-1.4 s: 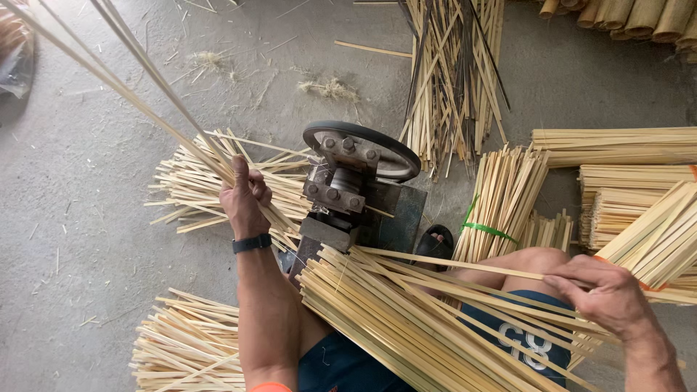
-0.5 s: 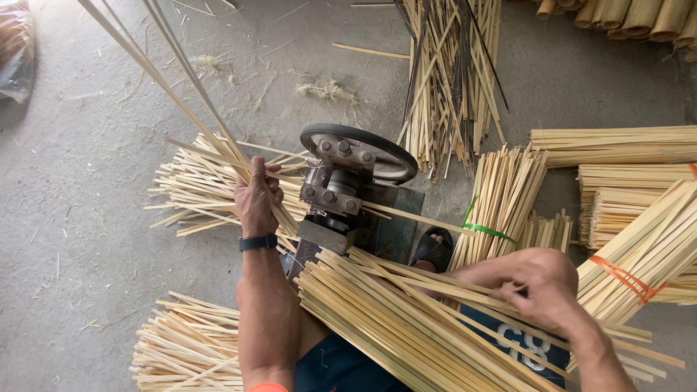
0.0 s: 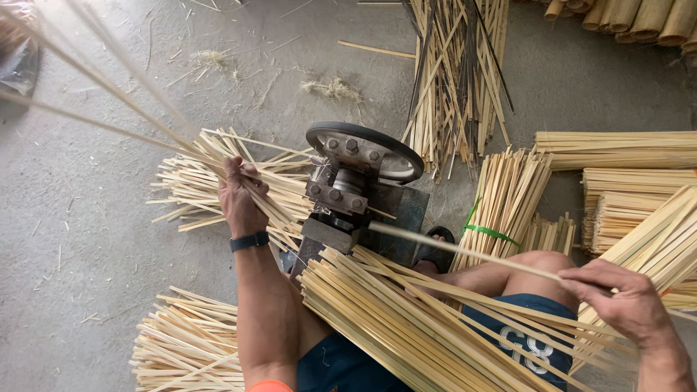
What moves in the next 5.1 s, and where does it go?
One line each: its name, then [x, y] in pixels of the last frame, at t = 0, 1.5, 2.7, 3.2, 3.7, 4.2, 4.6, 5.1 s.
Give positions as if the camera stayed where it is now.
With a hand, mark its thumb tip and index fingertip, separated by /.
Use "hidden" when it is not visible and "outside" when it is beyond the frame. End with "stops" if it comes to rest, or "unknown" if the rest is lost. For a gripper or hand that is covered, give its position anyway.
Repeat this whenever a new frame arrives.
bunch of thin pale bamboo strips: [191, 144] [202, 138] [207, 136] [216, 138] [194, 144] [208, 137] [215, 133] [157, 159]
flat bamboo strip: hidden hidden [402, 217] [146, 143] hidden hidden hidden hidden
flat bamboo strip: hidden hidden hidden [512, 313] [530, 262] [479, 242] [235, 152] hidden
flat bamboo strip: hidden hidden hidden hidden hidden hidden [515, 313] [532, 263]
left hand: [224, 162]/[239, 161] [238, 161]/[244, 168] [251, 162]/[249, 162] [252, 161]/[256, 167] [236, 161]/[241, 164] [259, 163]/[250, 158] [258, 161]/[257, 158] [205, 172]/[209, 177]
right hand: [565, 288]/[563, 282] [493, 257]/[492, 247] [456, 247]/[459, 240] [485, 305]/[483, 293] [510, 266]/[507, 260] [473, 260]/[470, 248] [484, 304]/[482, 297] [501, 260]/[499, 254]

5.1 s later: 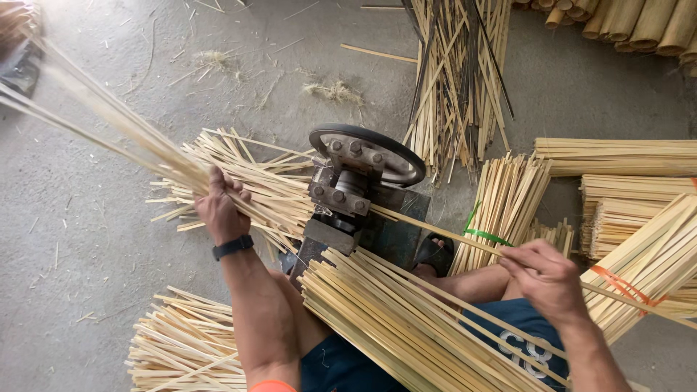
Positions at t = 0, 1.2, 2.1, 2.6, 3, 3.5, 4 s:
bunch of thin pale bamboo strips: [163, 152] [186, 140] [193, 138] [225, 130] [223, 130] [199, 146] [214, 136]
flat bamboo strip: hidden [534, 270] [160, 136] hidden hidden hidden hidden
flat bamboo strip: hidden hidden [537, 291] [437, 232] [191, 141] hidden hidden
flat bamboo strip: hidden hidden hidden hidden hidden [552, 279] [537, 266]
left hand: [211, 167]/[215, 172] [227, 160]/[228, 166] [229, 158]/[234, 161] [272, 161]/[261, 153] [264, 157]/[259, 151] [232, 158]/[238, 161] [261, 165]/[249, 155]
right hand: [503, 263]/[501, 257] [519, 264]/[516, 263] [516, 288]/[509, 284] [472, 252]/[472, 240] [467, 322]/[469, 325] [536, 276]/[533, 270] [556, 275]/[555, 269]

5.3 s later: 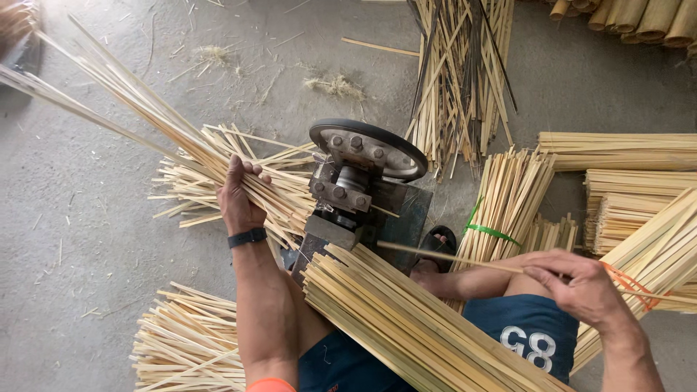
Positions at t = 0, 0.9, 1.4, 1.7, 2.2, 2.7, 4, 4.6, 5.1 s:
bunch of thin pale bamboo strips: [191, 142] [222, 132] [221, 142] [211, 142] [170, 151] [166, 195] [156, 176] [212, 136] [186, 140]
large loose bundle of flat bamboo strips: [423, 331] [423, 331] [423, 331] [423, 331] [423, 331] [423, 331] [423, 331] [423, 331] [395, 332]
flat bamboo strip: [539, 273] [299, 175] [177, 160] [166, 157] hidden hidden hidden hidden hidden
flat bamboo strip: hidden hidden hidden hidden [515, 292] [517, 276] [513, 255] [325, 190] hidden
left hand: [232, 158]/[241, 164] [275, 158]/[263, 157] [266, 162]/[262, 164] [256, 159]/[248, 162] [209, 168]/[193, 181] [199, 201]/[182, 221] [168, 229]/[120, 220] [248, 158]/[250, 155] [210, 146]/[221, 151]
right hand: [530, 274]/[522, 268] [472, 257]/[473, 253] [454, 301]/[450, 291] [456, 315]/[458, 321] [488, 290]/[483, 283] [507, 273]/[506, 262] [496, 253]/[494, 251] [455, 254]/[457, 238] [431, 339]/[431, 310]

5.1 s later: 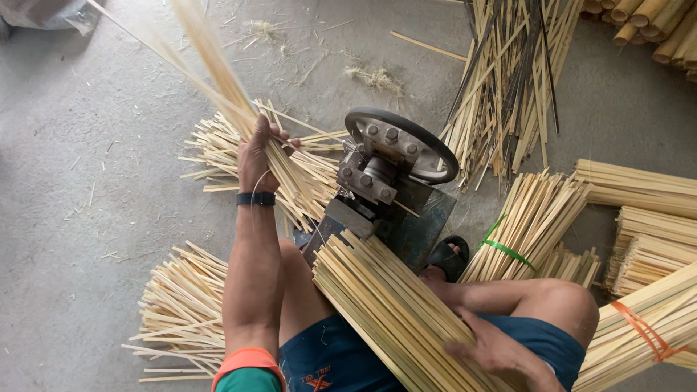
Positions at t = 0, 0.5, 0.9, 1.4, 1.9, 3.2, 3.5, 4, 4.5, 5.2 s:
bunch of thin pale bamboo strips: [237, 109] [215, 119] [220, 122] [230, 117] [247, 116] [274, 111] [272, 110] [276, 107] [247, 107] [266, 100]
large loose bundle of flat bamboo strips: [412, 330] [451, 322] [459, 325] [470, 336] stops
flat bamboo strip: hidden hidden hidden [540, 293] [547, 298] [547, 281] [542, 273] [282, 129] hidden hidden
flat bamboo strip: hidden hidden hidden hidden hidden hidden hidden [549, 299] [547, 276] [375, 188]
left hand: [258, 118]/[267, 125] [246, 135]/[257, 141] [250, 144]/[255, 134] [249, 144]/[261, 130] [280, 148]/[282, 137] [312, 148]/[306, 138] [310, 140]/[306, 131] [306, 138]/[307, 130] [281, 130]/[286, 139] [303, 140]/[301, 129]
right hand: [442, 345]/[444, 317] [475, 339]/[466, 290] [479, 303]/[470, 290] [503, 299]/[502, 298] [504, 313]/[504, 303] [522, 275]/[520, 270] [517, 267]/[516, 262] [507, 288]/[507, 283] [521, 269]/[520, 265] [494, 273]/[502, 254]

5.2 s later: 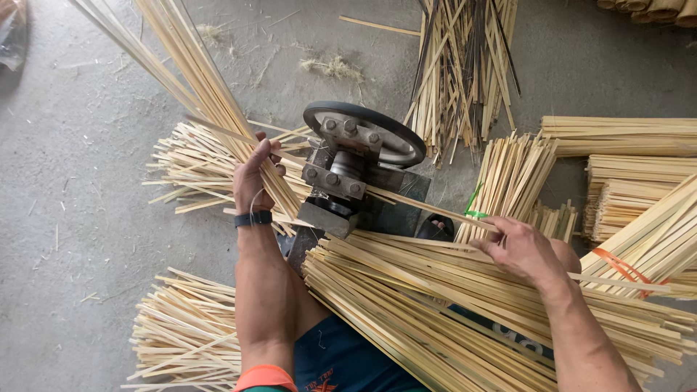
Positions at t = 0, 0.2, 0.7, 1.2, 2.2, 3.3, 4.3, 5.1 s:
bunch of thin pale bamboo strips: [218, 109] [220, 112] [196, 121] [204, 123] [205, 119] [220, 117] [220, 119] [188, 133]
flat bamboo strip: [348, 182] [227, 127] hidden hidden hidden hidden hidden hidden
flat bamboo strip: [512, 259] [514, 261] [535, 263] [531, 246] hidden hidden hidden hidden
flat bamboo strip: hidden hidden hidden hidden [527, 263] [276, 151] hidden hidden
left hand: [265, 144]/[262, 133] [259, 140]/[258, 131] [235, 141]/[240, 137] [251, 149]/[249, 140] [243, 141]/[248, 133] [262, 141]/[259, 131] [264, 145]/[258, 134] [228, 144]/[230, 136]
right hand: [475, 246]/[481, 226] [465, 261]/[466, 244] [630, 298]/[623, 292] [657, 314]/[651, 310] [485, 251]/[484, 249] [452, 255]/[458, 254] [467, 232]/[474, 222] [458, 223]/[459, 220]

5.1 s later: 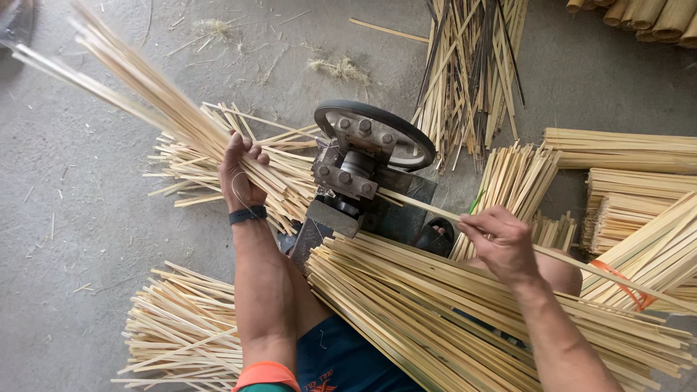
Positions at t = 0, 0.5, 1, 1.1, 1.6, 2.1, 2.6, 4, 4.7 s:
bunch of thin pale bamboo strips: [194, 125] [229, 113] [200, 118] [196, 123] [207, 125] [224, 112] [230, 111] [203, 112] [224, 106]
flat bamboo strip: [534, 247] [323, 167] [144, 104] hidden hidden hidden hidden hidden hidden
flat bamboo strip: hidden hidden [529, 272] [535, 266] [529, 239] [523, 247] [255, 136] hidden hidden
flat bamboo strip: hidden hidden hidden hidden hidden hidden [523, 272] [550, 265] [526, 246]
left hand: [233, 138]/[235, 130] [271, 139]/[264, 128] [239, 135]/[245, 131] [233, 136]/[239, 132] [245, 137]/[245, 131] [270, 140]/[259, 129] [271, 140]/[272, 134] [249, 140]/[253, 136] [271, 140]/[276, 137]
right hand: [460, 225]/[460, 222] [459, 250]/[469, 233] [495, 261]/[493, 262] [504, 260]/[500, 263] [512, 248]/[512, 238] [482, 242]/[487, 232] [480, 267]/[483, 263] [508, 256]/[505, 254] [427, 217]/[432, 212]

